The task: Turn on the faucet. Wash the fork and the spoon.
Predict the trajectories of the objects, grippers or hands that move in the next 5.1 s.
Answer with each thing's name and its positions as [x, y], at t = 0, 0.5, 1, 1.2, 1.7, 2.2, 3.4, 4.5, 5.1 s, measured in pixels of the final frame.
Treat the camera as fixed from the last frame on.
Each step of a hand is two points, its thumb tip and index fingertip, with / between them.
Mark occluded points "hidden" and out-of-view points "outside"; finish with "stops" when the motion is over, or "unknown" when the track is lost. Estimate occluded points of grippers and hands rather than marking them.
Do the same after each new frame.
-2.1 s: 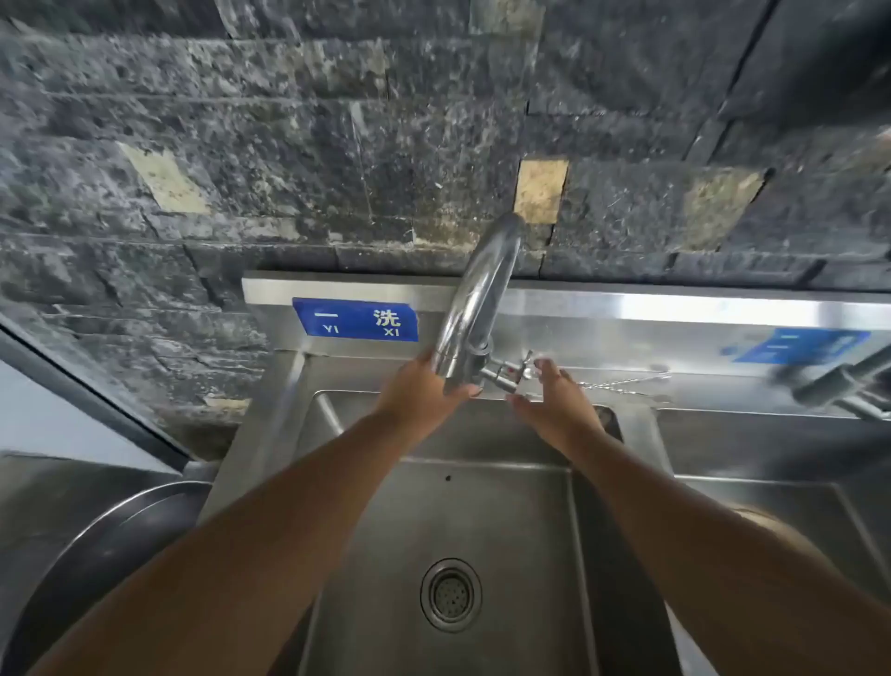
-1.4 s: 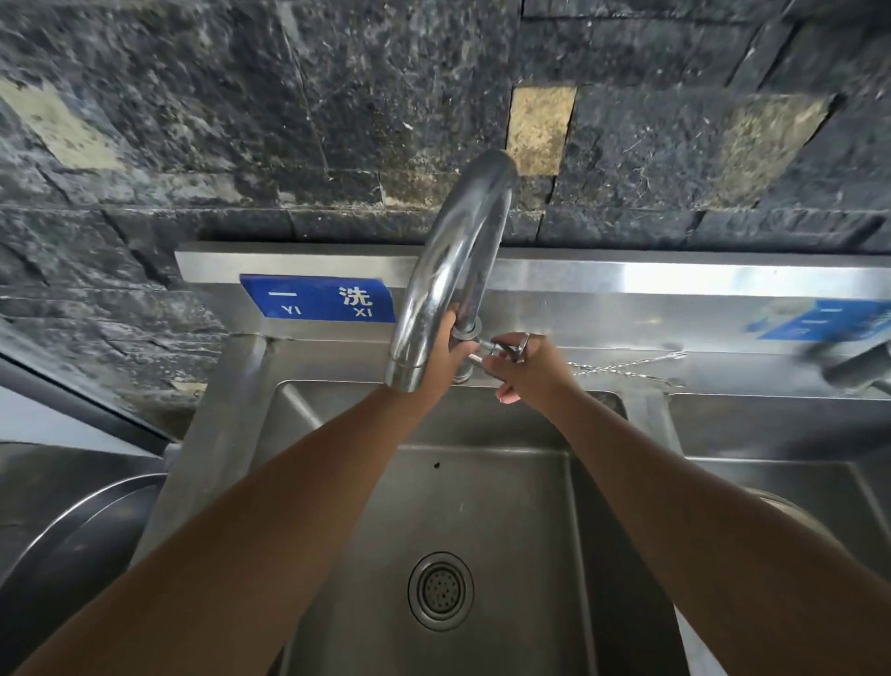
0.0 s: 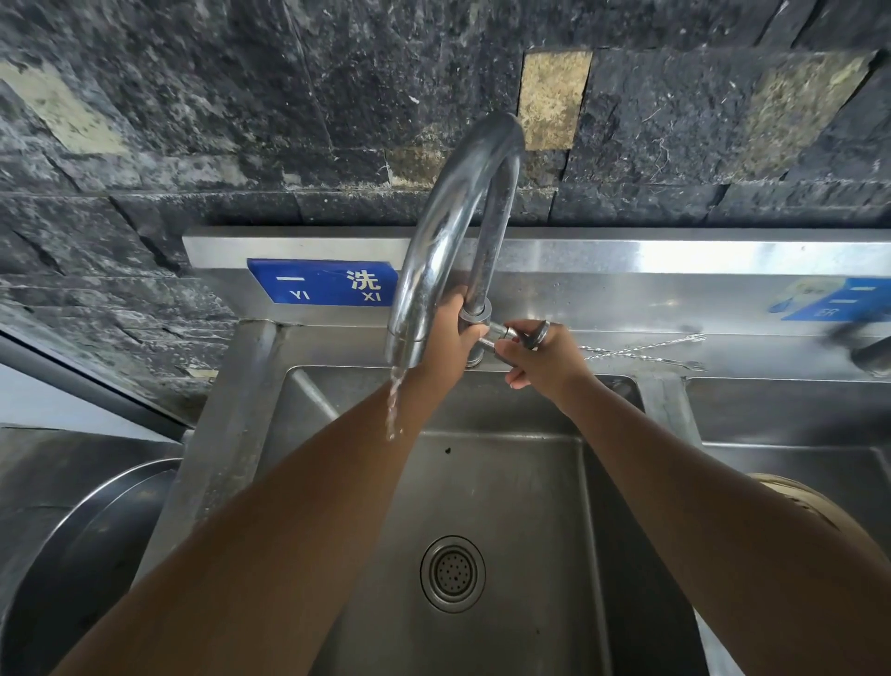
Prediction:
twisted metal bar spoon with fork end: [620, 351] [620, 351] [620, 351] [620, 351] [620, 351] [620, 351] [608, 355] [577, 436] [406, 541]
left hand: [479, 323]/[475, 304] [478, 321]/[474, 295] [479, 323]/[475, 302] [477, 323]/[474, 299] [478, 325]/[474, 300] [491, 386]/[492, 373] [515, 425]/[516, 358] [503, 476]/[484, 410] [392, 543]/[394, 512]
right hand: [499, 343]/[501, 330] [498, 344]/[502, 328] [498, 344]/[500, 331] [497, 344]/[500, 329] [494, 349]/[504, 332] [566, 362]/[574, 346] [621, 345]/[614, 345] [595, 439]/[586, 433] [402, 519]/[394, 524]

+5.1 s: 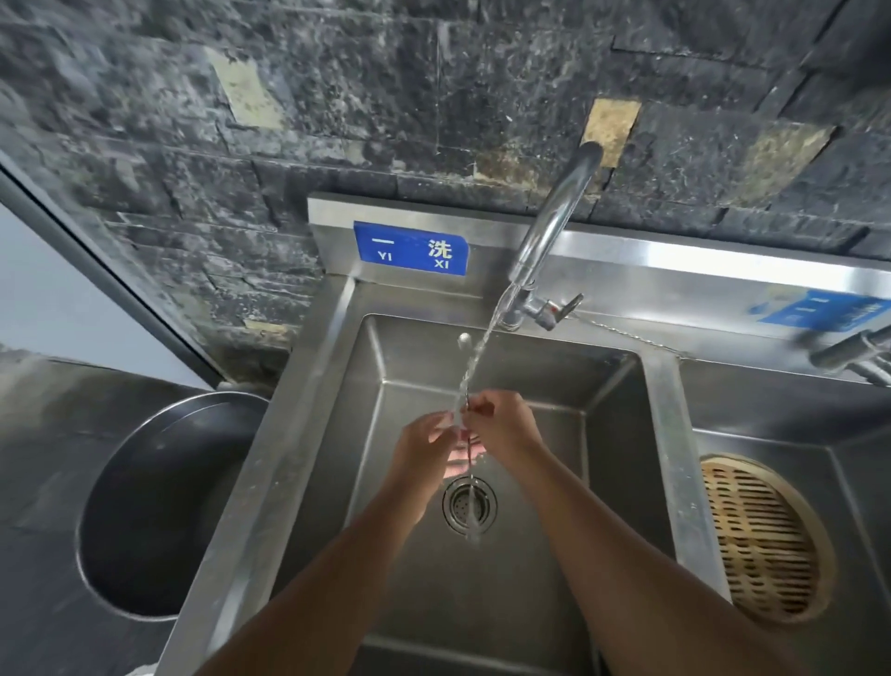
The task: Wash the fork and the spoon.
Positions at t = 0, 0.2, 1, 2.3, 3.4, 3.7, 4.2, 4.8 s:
twisted metal bar spoon with fork end: [468, 432] [452, 437] [422, 448] [421, 470] [421, 477] [423, 474] [435, 451] [451, 427]
left hand: [457, 433]/[456, 417] [454, 436]/[463, 431] [409, 471]/[420, 473] [413, 483]/[420, 493] [418, 486]/[434, 490] [420, 476]/[437, 478] [431, 447]/[449, 451] [454, 426]/[460, 426]
right hand: [466, 417]/[461, 418] [452, 418]/[452, 415] [445, 409]/[442, 414] [444, 401]/[440, 409] [440, 394]/[436, 414] [445, 394]/[434, 419] [445, 403]/[439, 416] [461, 394]/[459, 391]

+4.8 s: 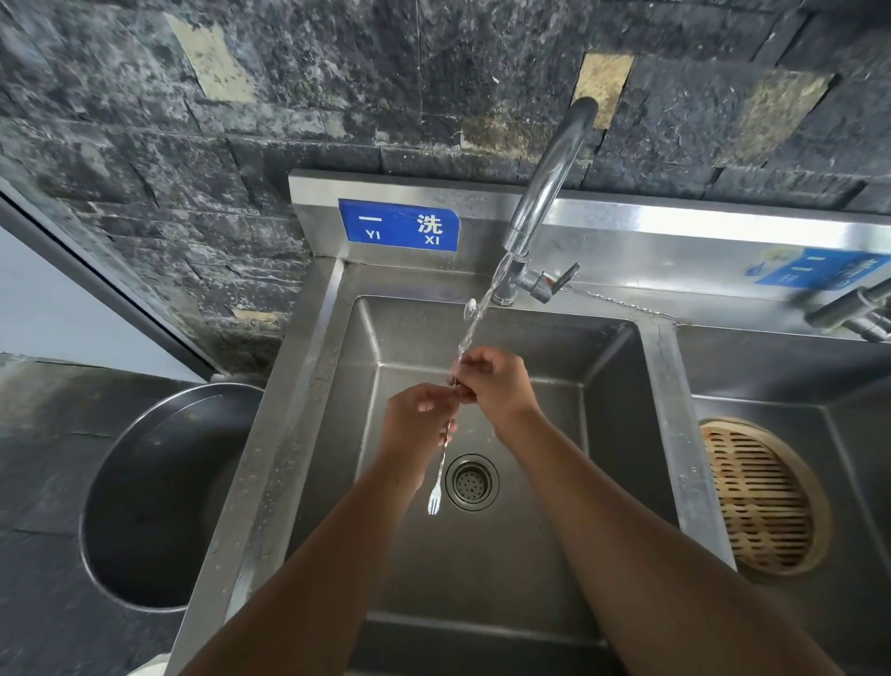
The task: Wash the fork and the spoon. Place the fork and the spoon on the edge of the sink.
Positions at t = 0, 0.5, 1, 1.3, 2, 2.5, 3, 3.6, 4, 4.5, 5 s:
twisted metal bar spoon with fork end: [451, 404] [451, 401] [458, 400] [458, 401] [488, 439] [658, 506] [688, 516] [690, 515] [691, 515] [695, 502] [695, 502]
left hand: [454, 404]/[459, 404] [452, 401]/[454, 407] [449, 393]/[454, 406] [450, 410]/[454, 405] [483, 449]/[484, 450] [658, 523]/[660, 516] [703, 522]/[702, 525] [697, 515]/[710, 528] [700, 510]/[699, 518] [581, 332]/[581, 323] [567, 354]/[570, 299]
right hand: [459, 372]/[457, 368] [450, 375]/[453, 374] [456, 378]/[456, 374] [457, 375]/[457, 375] [492, 416]/[493, 412] [657, 476]/[665, 477] [687, 477]/[688, 479] [691, 478]/[691, 480] [686, 471]/[697, 476] [646, 325]/[638, 325] [628, 300]/[624, 299]

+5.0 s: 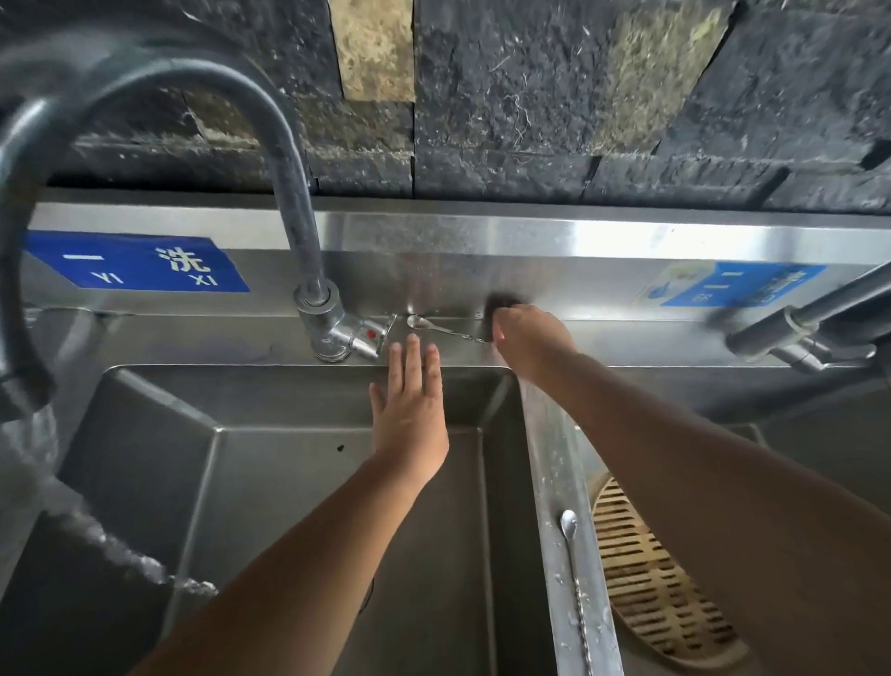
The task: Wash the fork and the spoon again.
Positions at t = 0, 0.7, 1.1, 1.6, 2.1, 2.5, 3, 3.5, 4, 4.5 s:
twisted metal bar spoon with fork end: [490, 342] [475, 430] [284, 572] [172, 627] [149, 661] [141, 675] [134, 658] [136, 606] [153, 562] [140, 545]
left hand: [431, 419]/[426, 345] [389, 443]/[387, 397] [224, 555]/[246, 535] [177, 566]/[177, 568] [148, 611]/[145, 628] [151, 629]/[153, 648] [142, 624]/[150, 638] [147, 578]/[137, 625] [150, 551]/[161, 564] [127, 564]/[142, 572]
right hand: [505, 338]/[503, 335] [481, 427]/[484, 442] [269, 577]/[267, 568] [170, 624]/[156, 624] [188, 562]/[185, 578] [179, 547]/[168, 522] [141, 551]/[140, 567] [156, 529]/[142, 561] [193, 448]/[166, 478] [213, 388]/[173, 410]

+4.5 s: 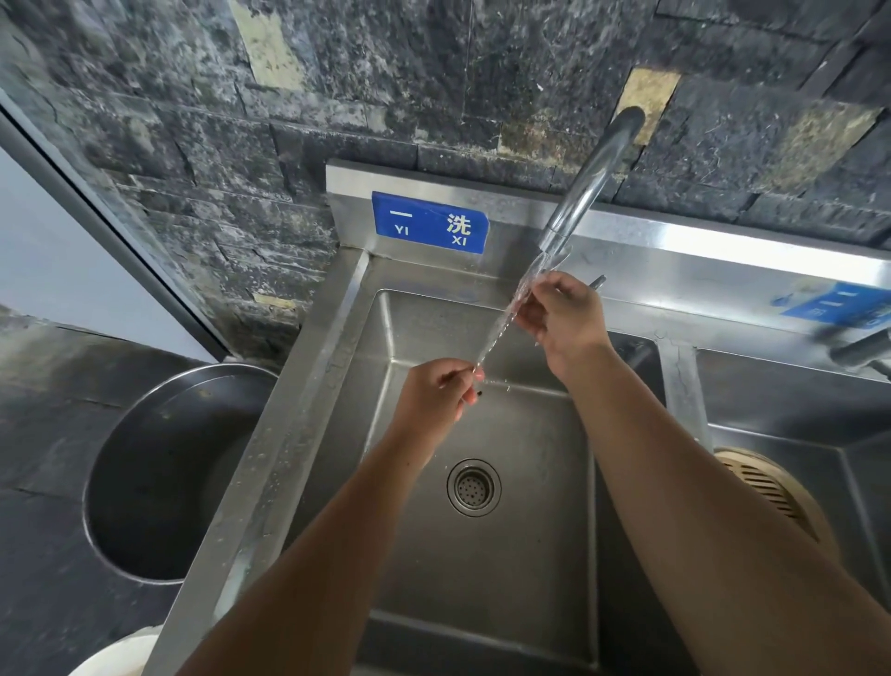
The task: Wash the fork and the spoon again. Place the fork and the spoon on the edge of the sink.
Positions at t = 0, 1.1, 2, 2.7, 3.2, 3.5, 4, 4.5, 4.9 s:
twisted metal bar spoon with fork end: [477, 365] [475, 383] [461, 436] [595, 506] [731, 544] [727, 541] [718, 538] [720, 541] [723, 546]
left hand: [467, 375]/[484, 376] [480, 388]/[483, 402] [464, 426]/[475, 426] [599, 485]/[596, 493] [723, 528]/[718, 531] [729, 531]/[731, 538] [724, 528]/[711, 537] [725, 530]/[717, 542] [689, 493]/[679, 508]
right hand: [533, 287]/[527, 290] [503, 323]/[495, 330] [477, 355]/[463, 366] [590, 459]/[598, 461] [718, 491]/[726, 494] [717, 487]/[719, 491] [709, 490]/[716, 495] [707, 491]/[716, 497] [711, 459]/[722, 469]

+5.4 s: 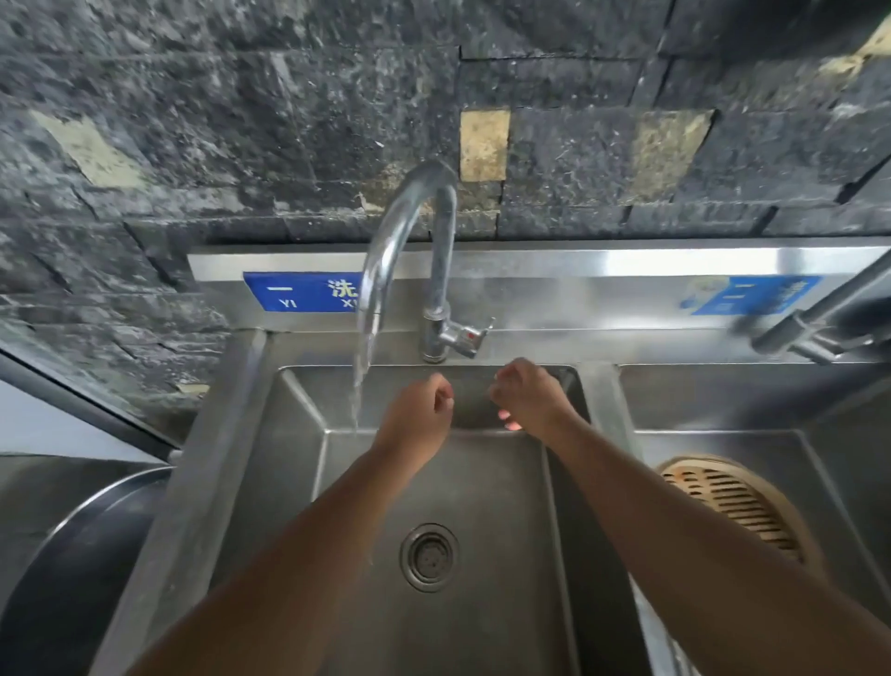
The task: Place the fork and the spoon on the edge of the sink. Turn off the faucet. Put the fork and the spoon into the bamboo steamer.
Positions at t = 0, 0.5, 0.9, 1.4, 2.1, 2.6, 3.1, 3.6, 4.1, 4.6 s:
left hand: [444, 399]/[450, 399] [446, 332]/[430, 295] [440, 324]/[435, 297] [441, 322]/[432, 296] [441, 323]/[431, 295] [442, 325]/[431, 294] [441, 345]/[420, 304] [509, 450]/[499, 430] [620, 593]/[604, 557] outside/[644, 639]
right hand: [489, 391]/[495, 381] [460, 348]/[477, 317] [462, 343]/[465, 330] [460, 339]/[467, 329] [462, 339]/[467, 331] [461, 339]/[467, 332] [473, 358]/[488, 337] [554, 451]/[552, 429] [679, 587]/[665, 556] outside/[723, 671]

